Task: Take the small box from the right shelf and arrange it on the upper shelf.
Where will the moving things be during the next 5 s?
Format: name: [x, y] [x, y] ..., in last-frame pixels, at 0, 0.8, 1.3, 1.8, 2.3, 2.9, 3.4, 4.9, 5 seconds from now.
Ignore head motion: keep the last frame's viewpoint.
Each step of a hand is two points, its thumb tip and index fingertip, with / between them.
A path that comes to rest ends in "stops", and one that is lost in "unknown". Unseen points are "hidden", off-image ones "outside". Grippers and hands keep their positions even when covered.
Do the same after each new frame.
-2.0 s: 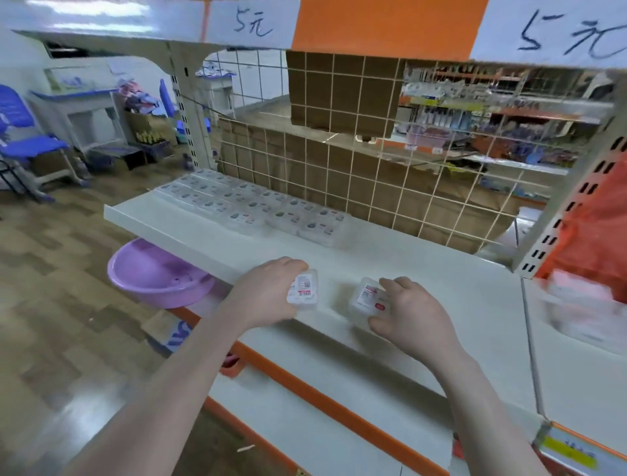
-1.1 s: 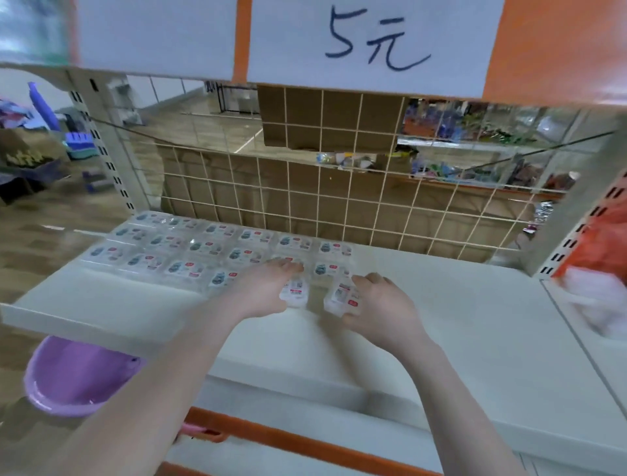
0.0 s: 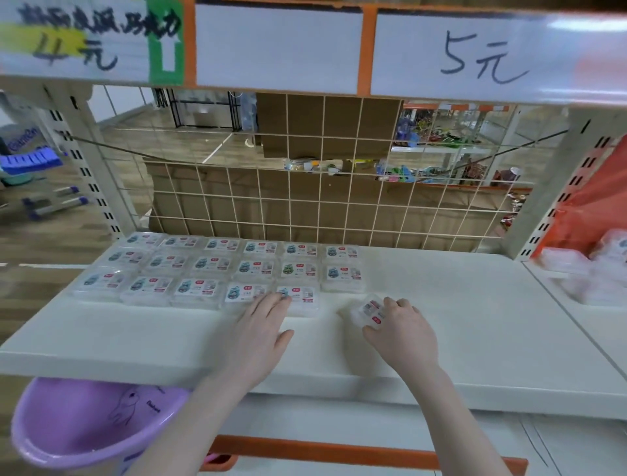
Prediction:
small clear labeled box: [370, 313] [355, 320] [356, 322] [350, 315] [342, 300] stops
left hand: [292, 323]/[291, 288] [262, 339]/[241, 314] [265, 340]/[241, 315] [266, 339]/[242, 313] [264, 340]/[242, 313] [263, 339]/[247, 317] [322, 336]/[308, 309] outside/[612, 275] outside/[609, 271]
right hand: [371, 320]/[383, 310] [340, 336]/[356, 294] [355, 344]/[349, 299] [344, 330]/[358, 300] [338, 311]/[353, 296] [360, 334]/[378, 310] [463, 364]/[478, 343] outside outside

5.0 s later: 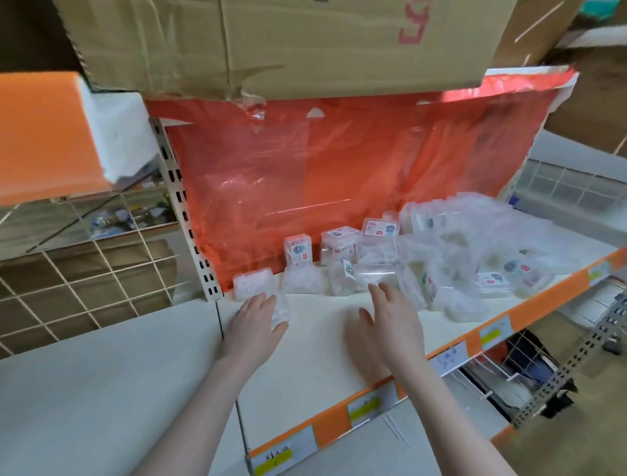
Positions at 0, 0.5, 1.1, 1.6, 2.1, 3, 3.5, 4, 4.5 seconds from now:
small clear labeled box: [277, 309] [276, 316] [270, 319] [273, 335] [270, 341] [246, 352] [243, 353] [242, 357] [238, 368]
small clear cylinder: [341, 278] [348, 274] [338, 277] [342, 303] [323, 306] [292, 313] [295, 302] [322, 320] [314, 322]
left hand: [285, 314]/[274, 289] [289, 323]/[270, 294] [284, 319]/[260, 295] [284, 334]/[260, 309] [283, 339]/[258, 313] [259, 350]/[233, 323] [255, 353]/[233, 337] [253, 358]/[231, 330] [250, 370]/[228, 343]
right hand: [365, 310]/[373, 292] [353, 292]/[352, 270] [332, 285]/[335, 269] [342, 331]/[336, 300] [335, 342]/[329, 306] [280, 322]/[288, 294] [285, 311]/[284, 279] [315, 333]/[314, 289] [301, 329]/[297, 296]

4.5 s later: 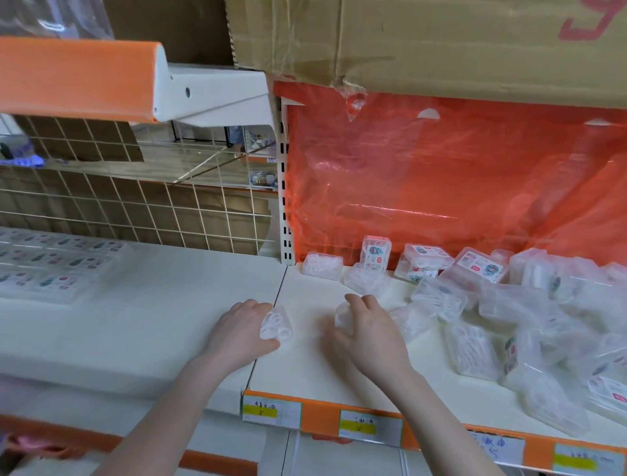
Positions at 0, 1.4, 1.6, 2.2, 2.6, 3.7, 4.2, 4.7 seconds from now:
small clear labeled box: [275, 326] outside outside outside outside outside outside outside
small clear cylinder: [347, 319] outside outside outside outside outside outside outside
left hand: [280, 331]/[275, 301] outside outside outside outside outside outside outside
right hand: [332, 319]/[344, 289] outside outside outside outside outside outside outside

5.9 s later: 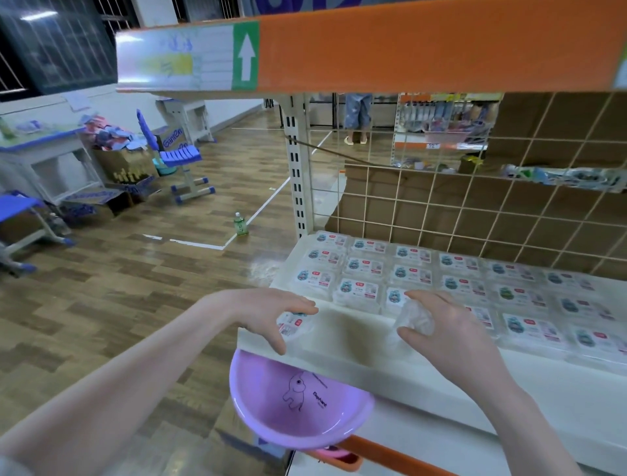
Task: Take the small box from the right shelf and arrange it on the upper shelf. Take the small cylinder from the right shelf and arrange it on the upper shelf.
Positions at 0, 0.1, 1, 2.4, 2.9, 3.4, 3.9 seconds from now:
small clear labeled box: [294, 323] [293, 324] [298, 326] [309, 307] [317, 308] [306, 308] [306, 308]
small clear cylinder: [412, 322] [415, 321] [406, 332] [422, 329] [474, 360] outside outside
left hand: [284, 350]/[319, 305] [287, 350]/[316, 305] [312, 338]/[291, 308] [322, 319]/[300, 300] [330, 320]/[308, 285] [472, 364]/[442, 314] outside
right hand: [401, 327]/[404, 291] [404, 327]/[407, 290] [393, 341]/[398, 302] [405, 336]/[414, 296] [454, 360]/[480, 321] outside outside

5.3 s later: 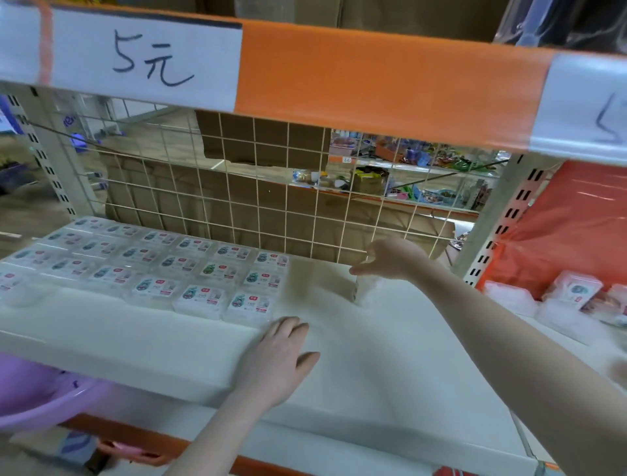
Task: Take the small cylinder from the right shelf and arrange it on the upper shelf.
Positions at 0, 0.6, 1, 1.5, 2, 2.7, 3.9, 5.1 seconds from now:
small clear cylinder: [368, 283] [360, 277] stops
left hand: [319, 346]/[312, 317] [316, 346]/[310, 319] [317, 344]/[310, 318] [319, 345]/[313, 317] [317, 346]/[311, 321] [318, 344]/[310, 320] [544, 380]/[522, 337] [521, 325]/[515, 296]
right hand: [349, 269]/[374, 263] [353, 272]/[344, 253] [355, 274]/[350, 254] [365, 279]/[348, 255] [358, 273]/[348, 250] [352, 272]/[349, 244] outside outside

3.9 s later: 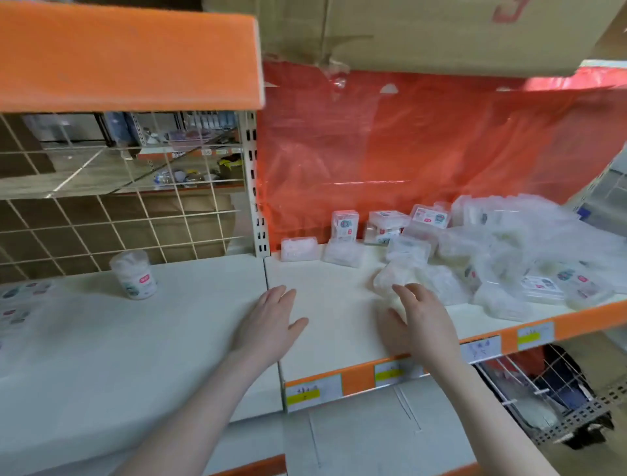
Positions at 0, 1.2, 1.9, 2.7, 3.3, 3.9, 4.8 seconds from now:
small clear plastic box: [300, 249] [301, 253] [305, 282] [292, 305] [221, 339] [91, 354] [88, 354]
small clear cylinder: [394, 279] [390, 279] [383, 283] [379, 285] [334, 285] [204, 289] [167, 270]
left hand: [307, 311]/[294, 280] [305, 269]/[300, 245] [313, 289]/[307, 259] [299, 315]/[285, 293] [233, 350]/[213, 317] [112, 359]/[94, 314] [102, 364]/[91, 324]
right hand: [394, 317]/[398, 296] [385, 285]/[391, 271] [366, 290]/[383, 278] [368, 296]/[380, 273] [330, 297]/[338, 273] [206, 291]/[212, 259] [155, 265]/[166, 239]

